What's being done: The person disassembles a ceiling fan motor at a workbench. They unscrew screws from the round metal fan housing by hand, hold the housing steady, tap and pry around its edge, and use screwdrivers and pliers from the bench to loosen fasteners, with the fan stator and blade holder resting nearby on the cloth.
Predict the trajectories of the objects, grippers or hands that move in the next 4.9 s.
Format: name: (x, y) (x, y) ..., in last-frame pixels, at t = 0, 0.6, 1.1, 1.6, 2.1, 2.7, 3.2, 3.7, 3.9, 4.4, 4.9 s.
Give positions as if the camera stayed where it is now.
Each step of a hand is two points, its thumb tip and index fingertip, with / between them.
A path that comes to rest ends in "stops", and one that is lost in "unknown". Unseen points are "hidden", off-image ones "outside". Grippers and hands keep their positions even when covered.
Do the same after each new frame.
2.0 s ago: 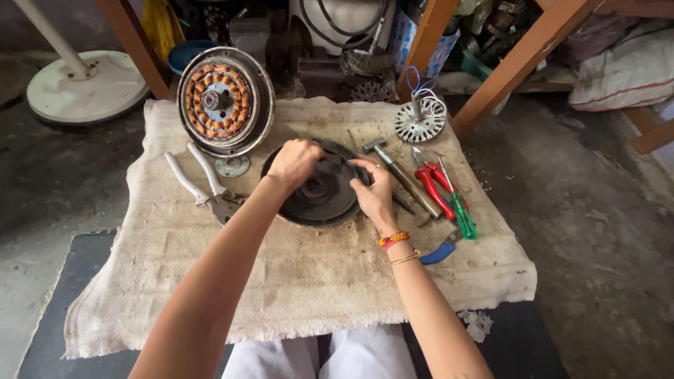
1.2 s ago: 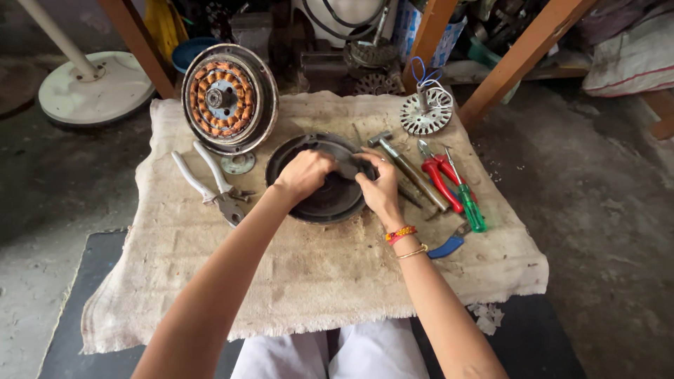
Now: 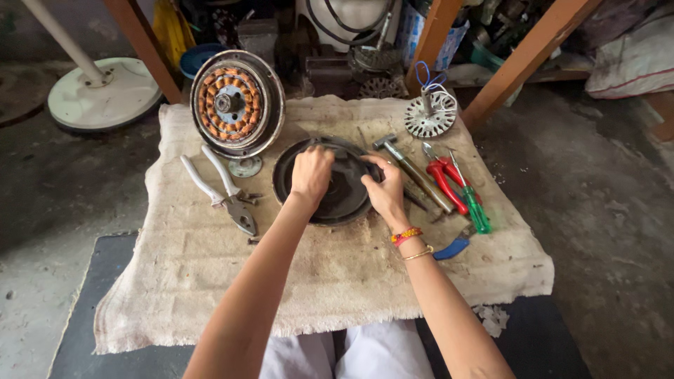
small folded piece of sandpaper: (338, 154) (342, 167) (336, 158) (332, 155) (341, 168) (334, 155) (340, 169) (331, 154) (340, 171) (351, 169) (356, 173)
left hand: (322, 161)/(324, 161) (324, 175)/(336, 169) (320, 164)/(324, 166) (317, 161)/(321, 162) (325, 172)/(338, 168) (318, 159)/(325, 156) (320, 171)/(332, 159) (313, 158)/(316, 158) (323, 177)/(326, 172) (328, 180)/(338, 173) (338, 183)/(353, 174)
right hand: (363, 175)/(360, 157) (362, 177)/(359, 159) (364, 178)/(362, 158) (364, 178)/(363, 156) (364, 176)/(366, 151) (365, 175)/(371, 145) (365, 176)/(370, 146) (364, 175)/(370, 147) (364, 175)/(368, 150) (364, 176)/(365, 153) (363, 183)/(354, 161)

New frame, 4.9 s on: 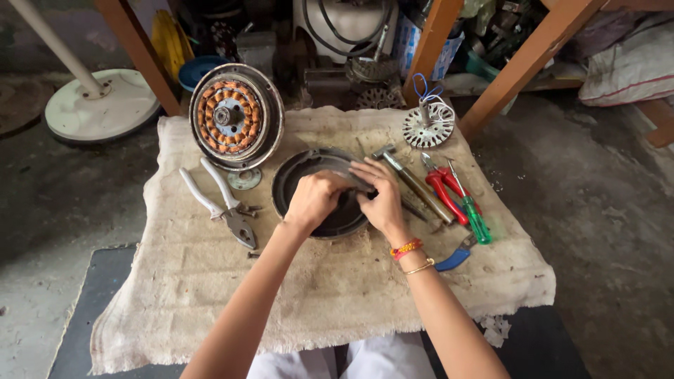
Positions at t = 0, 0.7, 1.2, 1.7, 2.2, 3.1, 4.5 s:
small folded piece of sandpaper: (355, 182) (370, 183) (377, 181) (371, 171) (378, 184) (383, 189) (382, 190)
left hand: (337, 193)/(352, 183) (293, 201)/(275, 164) (292, 200)/(279, 167) (291, 202)/(279, 167) (292, 198)/(281, 164) stops
right hand: (362, 192)/(352, 171) (373, 192)/(375, 190) (380, 184)/(381, 177) (376, 170)/(377, 171) (382, 182)/(384, 182) (385, 188)/(387, 189) (383, 189)/(387, 190)

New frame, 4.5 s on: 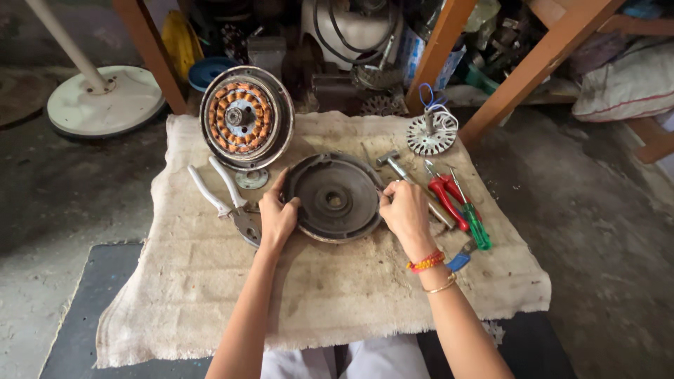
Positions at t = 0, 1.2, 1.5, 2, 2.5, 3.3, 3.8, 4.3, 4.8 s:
small folded piece of sandpaper: (381, 195) (375, 178) (380, 192) (382, 195) (381, 197) (376, 177) stops
right hand: (382, 194)/(386, 195) (380, 180)/(381, 182) (384, 193)/(386, 195) (387, 197)/(389, 199) (388, 199)/(388, 201) (377, 177)/(378, 179) (376, 179)/(377, 180) stops

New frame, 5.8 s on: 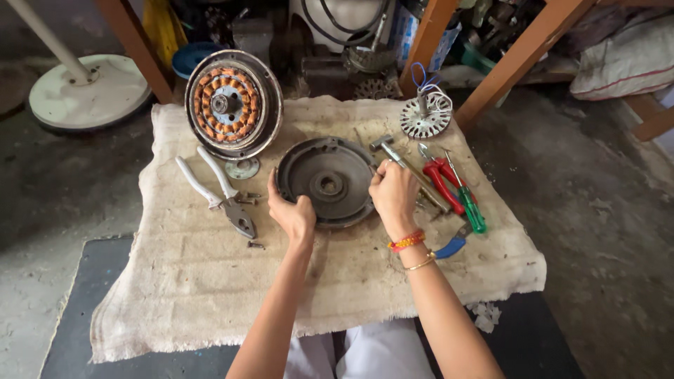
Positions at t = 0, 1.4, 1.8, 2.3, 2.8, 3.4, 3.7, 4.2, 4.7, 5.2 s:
small folded piece of sandpaper: (374, 173) (383, 186) (382, 194) (379, 196) (379, 175) (376, 159) stops
left hand: (298, 198)/(274, 170) (299, 192)/(283, 164) (298, 195)/(280, 167) (300, 172)/(291, 146) (302, 194)/(285, 157) (302, 192)/(284, 162) (302, 192)/(288, 160) stops
right hand: (378, 173)/(379, 174) (382, 186)/(384, 189) (382, 198)/(382, 202) (386, 201)/(387, 201) (382, 178)/(381, 172) (380, 165)/(377, 162) stops

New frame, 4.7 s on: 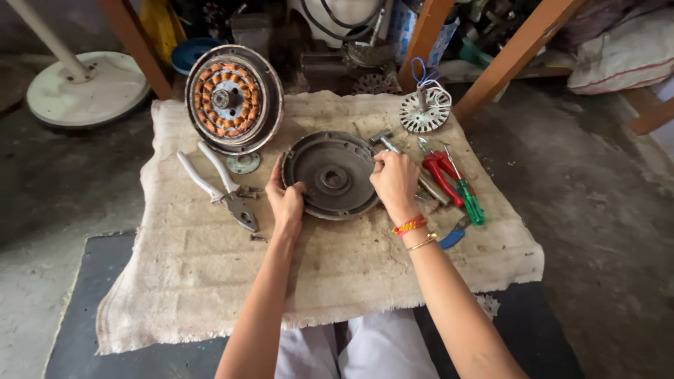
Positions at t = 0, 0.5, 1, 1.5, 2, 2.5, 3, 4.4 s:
small folded piece of sandpaper: (375, 157) (376, 159) (375, 159) (377, 163) (380, 170) (384, 175) (383, 178) (376, 160)
right hand: (382, 163)/(378, 159) (379, 162)/(377, 157) (378, 163)/(378, 157) (381, 166)/(379, 163) (386, 173)/(383, 168) (387, 179)/(383, 174) (386, 181)/(386, 176) (383, 162)/(382, 152)

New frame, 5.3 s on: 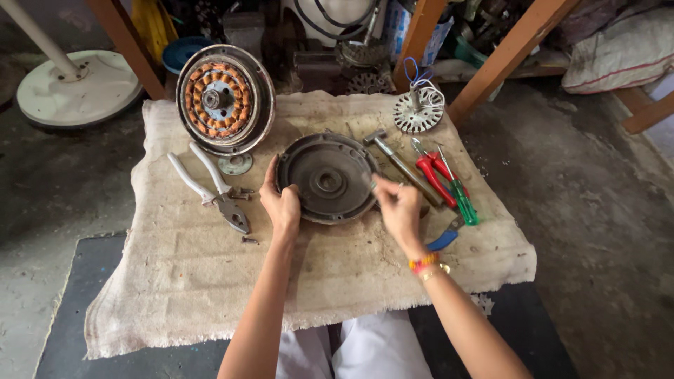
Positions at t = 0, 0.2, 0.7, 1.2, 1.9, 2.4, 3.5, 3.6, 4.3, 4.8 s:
small folded piece of sandpaper: (370, 181) (374, 176) (372, 181) (360, 192) (342, 204) (345, 203) (345, 199) (369, 177) (348, 195) (367, 178)
left hand: (292, 189)/(278, 155) (291, 190)/(275, 157) (289, 188)/(272, 157) (289, 187)/(275, 156) (292, 187)/(275, 158) (291, 189)/(274, 158) (286, 175)/(282, 142) stops
right hand: (379, 187)/(377, 173) (380, 190)/(378, 179) (375, 192)/(370, 180) (359, 197)/(360, 206) (354, 198)/(351, 192) (360, 202)/(356, 190) (359, 197)/(353, 185) (373, 186)/(369, 178) (362, 193)/(355, 181) (377, 188)/(376, 174)

